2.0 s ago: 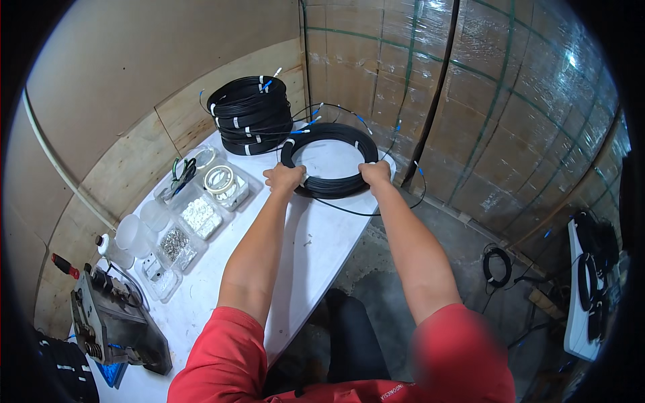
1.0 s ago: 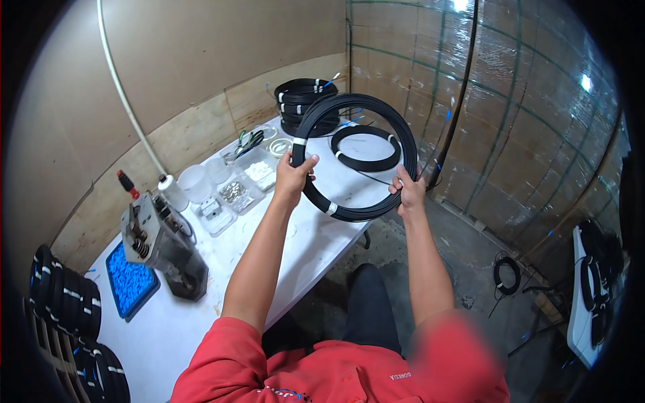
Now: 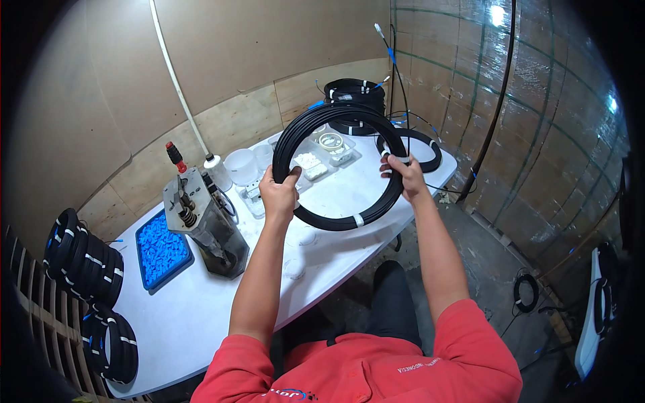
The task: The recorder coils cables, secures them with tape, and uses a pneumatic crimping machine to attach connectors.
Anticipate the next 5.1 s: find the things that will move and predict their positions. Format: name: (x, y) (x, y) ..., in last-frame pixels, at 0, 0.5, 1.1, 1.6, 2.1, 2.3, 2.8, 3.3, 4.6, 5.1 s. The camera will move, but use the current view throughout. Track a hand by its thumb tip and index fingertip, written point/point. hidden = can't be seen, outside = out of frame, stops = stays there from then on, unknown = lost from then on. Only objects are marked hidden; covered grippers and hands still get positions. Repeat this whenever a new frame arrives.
black cable coil with white tape: (339, 165) (340, 164) (340, 177) (347, 178) (345, 180) (346, 180) (340, 181) (343, 176) (346, 175) (341, 162)
left hand: (299, 168)/(291, 171) (299, 164)/(285, 158) (312, 172)/(297, 167) (318, 168)/(300, 160) (286, 165)/(289, 165) (282, 162)/(286, 160) (305, 169)/(292, 159) (302, 170)/(294, 167) (306, 178)/(293, 179) (303, 175)/(290, 177)
right hand: (387, 158)/(387, 152) (381, 173)/(388, 160) (355, 147)/(358, 129) (342, 148)/(334, 134) (336, 147)/(327, 136) (335, 146)/(327, 137) (334, 147)/(320, 136) (393, 170)/(404, 157) (391, 169)/(391, 164) (388, 172)/(391, 169)

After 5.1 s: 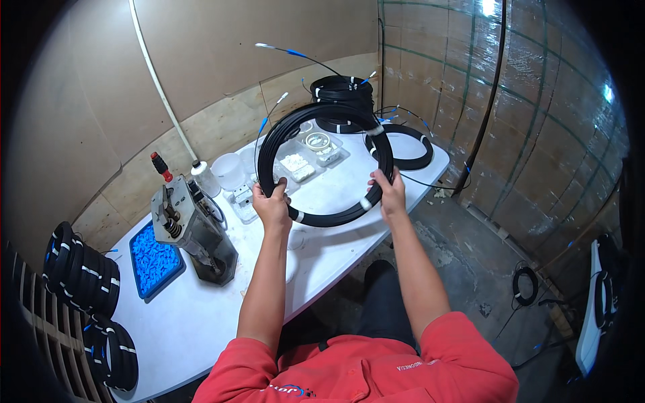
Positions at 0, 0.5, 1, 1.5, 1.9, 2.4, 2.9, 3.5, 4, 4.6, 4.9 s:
black cable coil with white tape: (324, 164) (346, 137) (362, 151) (349, 187) (347, 204) (349, 206) (345, 204) (342, 204) (347, 205) stops
left hand: (286, 179)/(273, 182) (319, 180)/(305, 182) (301, 180)/(305, 179) (304, 174)/(297, 175) (309, 198)/(299, 195) (309, 202)/(307, 202) (306, 199)/(301, 195) (302, 197)/(297, 192) (307, 198)/(301, 194) (308, 199)/(300, 192) (296, 221)/(291, 222)
right hand: (373, 172)/(377, 168) (382, 169)/(388, 164) (405, 137)/(411, 131) (372, 160)/(378, 152) (378, 185)/(379, 175) (384, 199)/(392, 198) (386, 190)/(386, 190) (381, 187)/(381, 187) (385, 187)/(386, 183) (357, 171)/(364, 170) (309, 181)/(312, 181)

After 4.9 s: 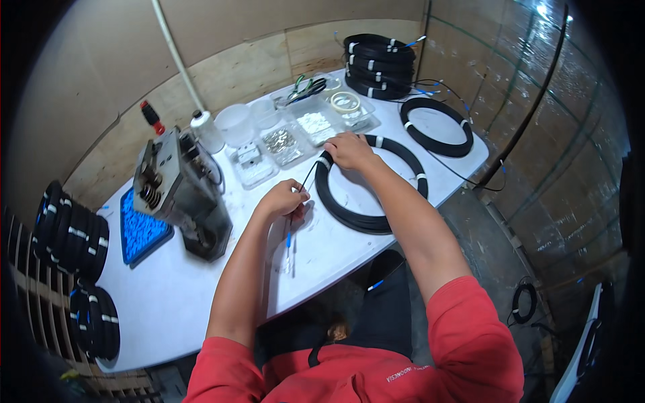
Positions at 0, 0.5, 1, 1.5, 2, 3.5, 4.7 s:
black cable coil with white tape: (371, 183) (372, 183) (359, 192) (351, 197) stops
left hand: (308, 192)/(302, 191) (269, 230)/(269, 225) (228, 247)/(224, 244) (215, 252)/(211, 246) (206, 249)/(203, 244) (201, 242)/(201, 239) (202, 241)/(201, 238)
right hand: (330, 147)/(333, 146) (282, 222)/(278, 216) (265, 229)/(262, 226) (249, 231)/(244, 228) (235, 232)/(237, 229) (231, 232)/(220, 227) (230, 230)/(231, 224)

